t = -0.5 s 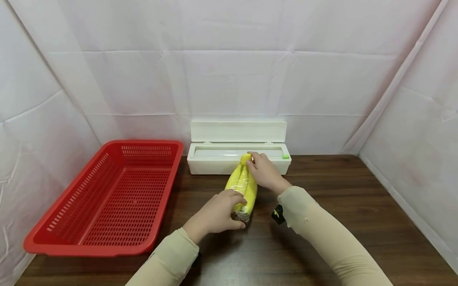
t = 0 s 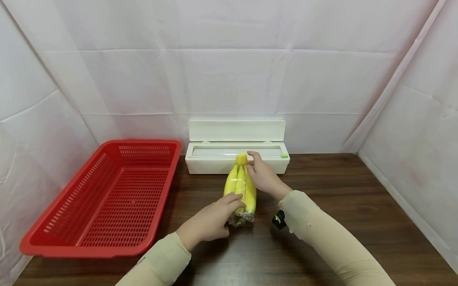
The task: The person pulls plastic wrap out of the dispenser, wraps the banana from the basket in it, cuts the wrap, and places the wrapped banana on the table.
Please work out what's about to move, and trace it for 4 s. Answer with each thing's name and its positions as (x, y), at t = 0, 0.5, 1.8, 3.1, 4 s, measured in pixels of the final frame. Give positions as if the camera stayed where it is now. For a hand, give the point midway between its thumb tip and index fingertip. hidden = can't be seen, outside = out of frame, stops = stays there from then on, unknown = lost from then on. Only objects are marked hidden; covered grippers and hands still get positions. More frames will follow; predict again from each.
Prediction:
right hand: (249, 156) (251, 169) (253, 214) (250, 212) (252, 211)

